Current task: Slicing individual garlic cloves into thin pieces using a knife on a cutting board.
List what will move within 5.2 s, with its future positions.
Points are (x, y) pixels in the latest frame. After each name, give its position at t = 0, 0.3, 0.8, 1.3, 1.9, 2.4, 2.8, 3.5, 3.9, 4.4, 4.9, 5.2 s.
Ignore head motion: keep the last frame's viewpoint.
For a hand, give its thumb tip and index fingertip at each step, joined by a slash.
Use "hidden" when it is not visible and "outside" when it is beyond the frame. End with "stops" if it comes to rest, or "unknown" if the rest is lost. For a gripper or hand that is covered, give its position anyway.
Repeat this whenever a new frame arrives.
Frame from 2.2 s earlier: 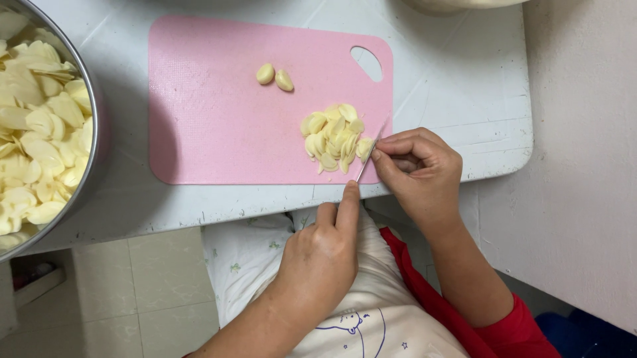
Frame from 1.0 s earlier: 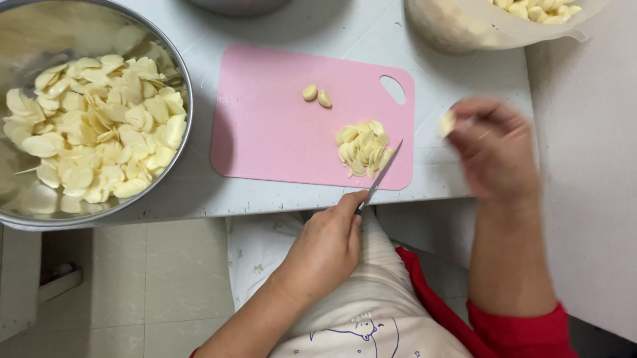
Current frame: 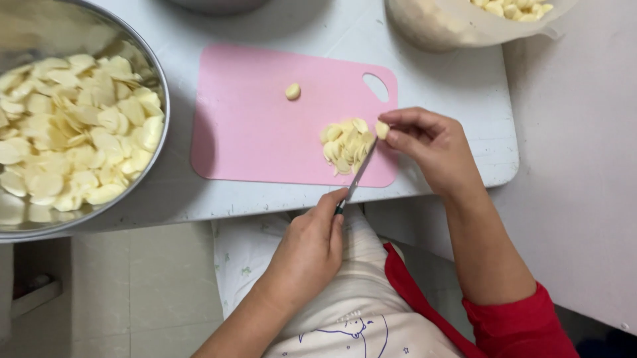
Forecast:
small kitchen knife: (356, 179) (368, 176) (372, 177) (373, 174) (374, 169) (370, 177) (371, 181) (376, 167) (368, 174) (367, 181) (370, 180) (375, 171)
tapered peeled garlic clove: (382, 129) (383, 161) stops
left hand: (339, 219)/(346, 192) (346, 227)/(352, 194) (341, 246)/(351, 202) (342, 248)/(353, 200) (341, 242)/(358, 191) (340, 248)/(351, 201) (336, 252)/(351, 205) (341, 239)/(359, 188) (338, 240)/(350, 195) (336, 252)/(348, 204) (335, 250)/(351, 205) (344, 237)/(358, 192)
right hand: (385, 134)/(381, 121) (384, 167)/(388, 154) stops

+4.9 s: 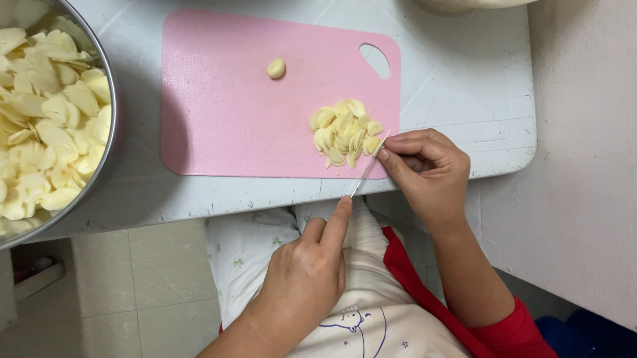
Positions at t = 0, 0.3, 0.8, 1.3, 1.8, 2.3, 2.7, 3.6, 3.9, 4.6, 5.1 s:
small kitchen knife: (366, 171) (372, 160) (364, 168) (366, 170) (369, 167) (372, 158) (372, 157) (369, 166) (373, 159) (375, 152) (365, 169)
left hand: (328, 247)/(344, 199) (336, 233)/(352, 184) (332, 245)/(344, 191) (331, 248)/(344, 196) (332, 246)/(346, 195) (340, 231)/(354, 184) (340, 231)/(353, 179) (334, 245)/(347, 194) (340, 234)/(353, 188) (338, 231)/(358, 178) (330, 247)/(343, 197)

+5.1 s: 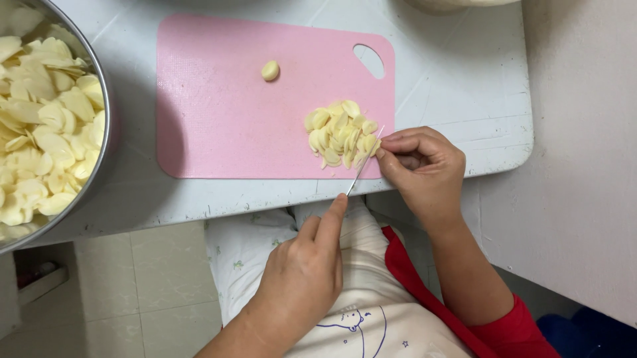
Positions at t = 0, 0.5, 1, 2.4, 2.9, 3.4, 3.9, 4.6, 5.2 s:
small kitchen knife: (360, 169) (364, 171) (371, 158) (344, 170) (335, 169) (338, 164) (355, 165) (356, 169) (360, 165)
round peeled garlic clove: (270, 71) (270, 71) (270, 71) (270, 71) (321, 100) (372, 129) (368, 149) stops
left hand: (327, 247)/(339, 197) (329, 251)/(343, 201) (334, 238)/(352, 186) (320, 215)/(330, 181) (319, 214)/(328, 178) (317, 218)/(325, 182) (328, 230)/(336, 186) (323, 245)/(335, 196) (329, 241)/(340, 192)

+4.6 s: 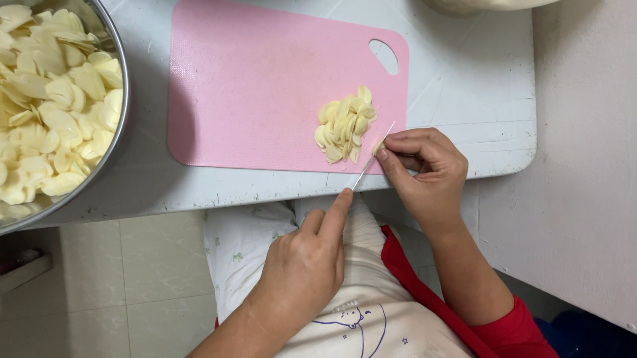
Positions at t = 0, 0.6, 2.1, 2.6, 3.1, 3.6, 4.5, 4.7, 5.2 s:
left hand: (330, 239)/(345, 191) (336, 236)/(350, 187) (329, 240)/(345, 192) (337, 234)/(352, 184) (338, 226)/(352, 177) (330, 242)/(346, 195) (341, 213)/(353, 172) (331, 232)/(347, 182) (329, 240)/(343, 191)

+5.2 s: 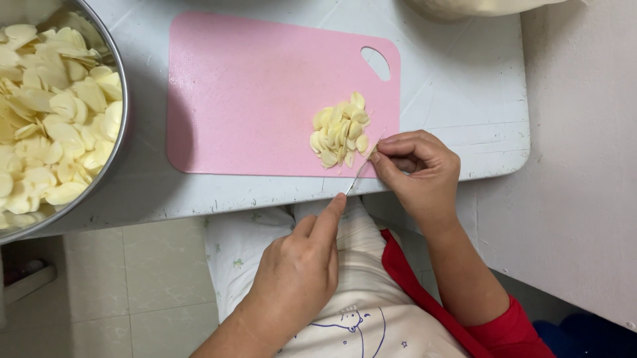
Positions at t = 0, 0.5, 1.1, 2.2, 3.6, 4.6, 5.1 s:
small kitchen knife: (359, 173) (363, 168) (373, 149) (361, 172) (363, 169) (370, 153) (353, 157)
round peeled garlic clove: (373, 150) (374, 149) (373, 148) (372, 151) (373, 151) (374, 150) (411, 125)
left hand: (326, 243)/(338, 195) (330, 242)/(341, 195) (341, 222)/(355, 172) (329, 247)/(341, 199) (331, 244)/(343, 195) (334, 229)/(353, 176) (327, 205)/(338, 175)
right hand: (374, 155)/(379, 149) (375, 153)/(379, 150) (374, 153)/(379, 150) (377, 154)/(380, 150) (378, 152)/(381, 152) (376, 153)/(381, 152) (410, 123)/(425, 121)

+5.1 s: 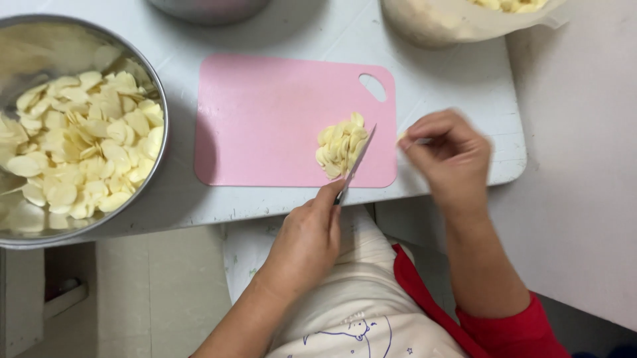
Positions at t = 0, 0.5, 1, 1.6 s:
small kitchen knife: (353, 169) (354, 191) (348, 189) (328, 205)
pink cutting board: (297, 122) (297, 122) (296, 121) (317, 146)
left hand: (331, 212)/(341, 186) (332, 220)/(341, 207) (326, 227)/(333, 203) (303, 247)/(315, 220)
right hand: (402, 136)/(414, 135) (501, 3)/(506, 8) (376, 78)/(367, 62) (400, 135)/(381, 124)

